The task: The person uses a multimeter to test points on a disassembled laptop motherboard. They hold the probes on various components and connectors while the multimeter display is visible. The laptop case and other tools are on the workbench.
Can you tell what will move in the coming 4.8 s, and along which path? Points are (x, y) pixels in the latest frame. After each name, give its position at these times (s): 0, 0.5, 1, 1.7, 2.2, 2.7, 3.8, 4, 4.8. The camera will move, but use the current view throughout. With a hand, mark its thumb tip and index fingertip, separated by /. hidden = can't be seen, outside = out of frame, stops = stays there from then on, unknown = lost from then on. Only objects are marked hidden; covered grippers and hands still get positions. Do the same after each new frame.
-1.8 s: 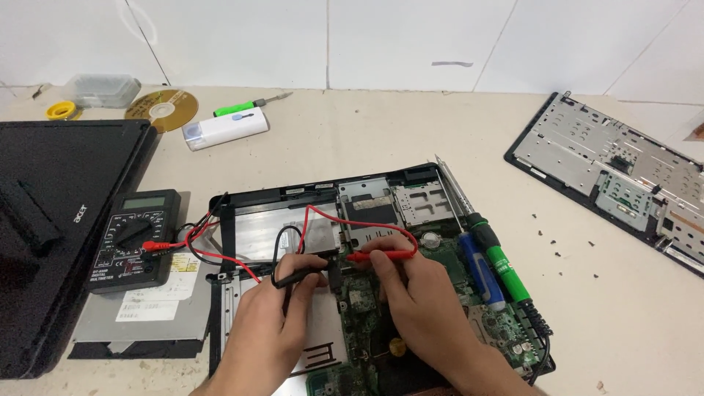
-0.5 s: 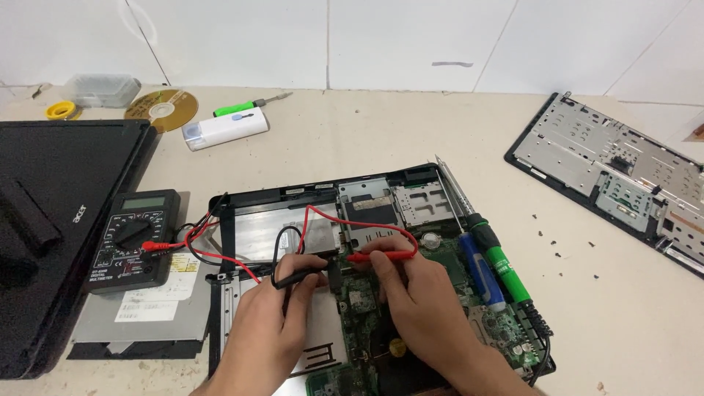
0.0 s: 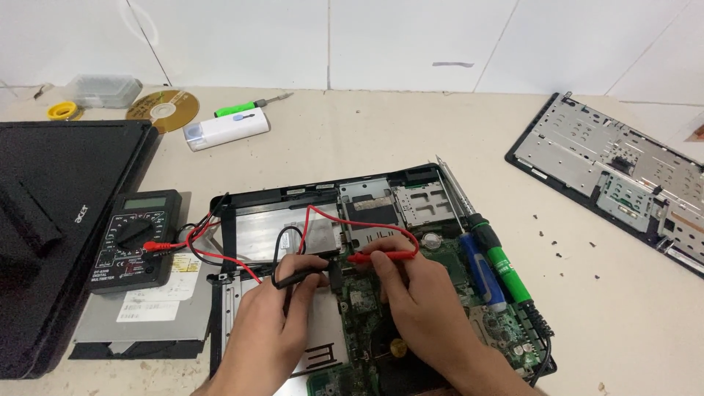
red multimeter probe: (381, 256) (381, 256) (384, 255) (510, 261) (425, 250) (442, 256) (430, 278) (433, 267) (444, 256)
black multimeter probe: (300, 275) (302, 276) (303, 275) (293, 279) (329, 319) (357, 320) (319, 316) (323, 317) (351, 313)
left hand: (312, 276)/(326, 269) (313, 277)/(328, 269) (314, 276)/(328, 270) (314, 278)/(329, 280) (340, 304)/(365, 293) (367, 319)/(376, 274) (342, 291)/(360, 297) (347, 300)/(365, 295) (368, 309)/(378, 290)
right hand: (377, 252)/(363, 257) (376, 253)/(363, 257) (382, 250)/(367, 254) (475, 234)/(496, 273) (445, 240)/(417, 248) (445, 232)/(423, 267) (411, 274)/(390, 273) (427, 262)/(405, 272) (432, 240)/(426, 265)

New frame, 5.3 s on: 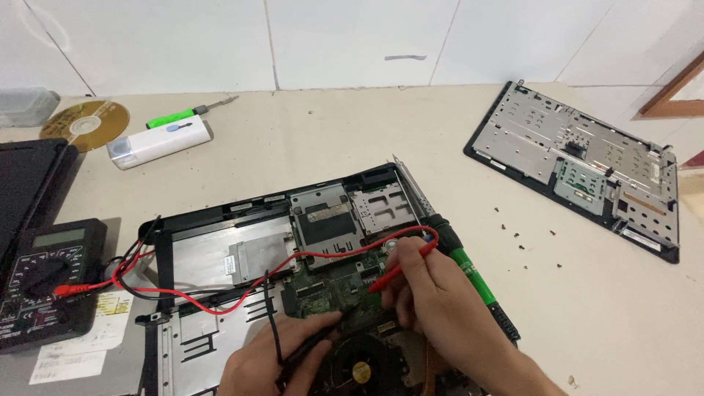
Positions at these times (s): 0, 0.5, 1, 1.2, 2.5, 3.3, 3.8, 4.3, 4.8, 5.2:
right hand: (403, 238)/(384, 283) (395, 241)/(386, 281) (393, 241)/(384, 281) (394, 241)/(382, 280) (390, 244)/(384, 283) (386, 250)/(386, 283) (387, 251)/(386, 284) (386, 251)/(386, 283) (386, 251)/(387, 284) (394, 244)/(381, 281)

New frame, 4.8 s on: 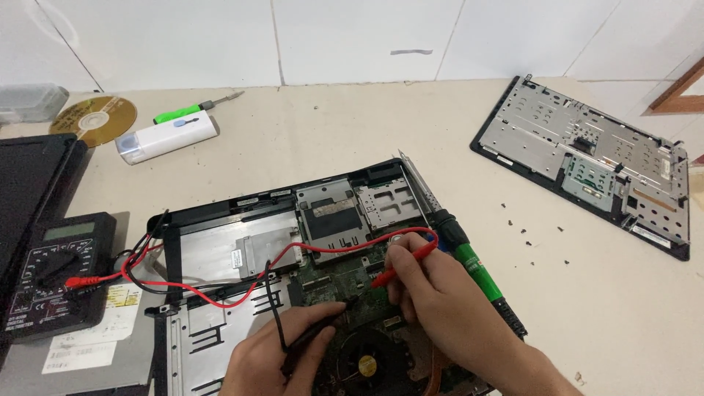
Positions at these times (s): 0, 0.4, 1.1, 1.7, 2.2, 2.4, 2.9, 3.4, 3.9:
left hand: (329, 329)/(343, 303) (327, 330)/(341, 305) (322, 327)/(338, 305) (323, 330)/(339, 305) (323, 328)/(339, 305) (324, 329)/(339, 305) (325, 329)/(339, 305) (325, 330)/(338, 304) (320, 327)/(332, 312)

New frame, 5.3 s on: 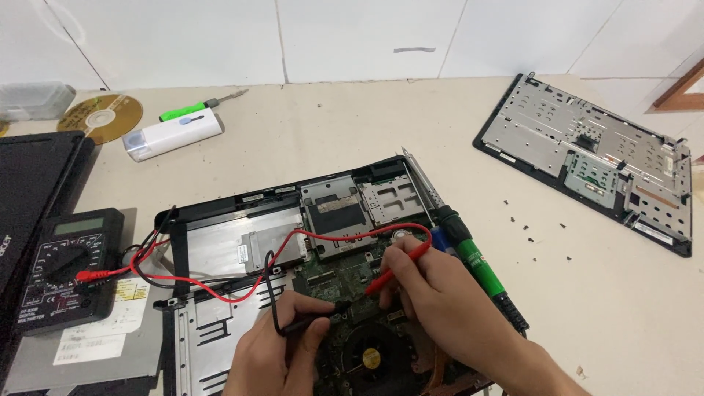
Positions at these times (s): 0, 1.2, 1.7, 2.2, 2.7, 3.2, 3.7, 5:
red multimeter probe: (397, 268) (427, 242) (423, 264) stops
black multimeter probe: (311, 317) (319, 319) (339, 331) stops
left hand: (323, 317)/(327, 312) (327, 321)/(337, 307) (348, 339)/(357, 306) (346, 335)/(355, 305) stops
right hand: (388, 244)/(382, 302) (421, 222)/(407, 258) (401, 257)/(410, 282) (400, 258)/(406, 282) (400, 260)/(408, 283) (402, 258)/(410, 283) (402, 255)/(406, 279) (401, 255)/(404, 278)

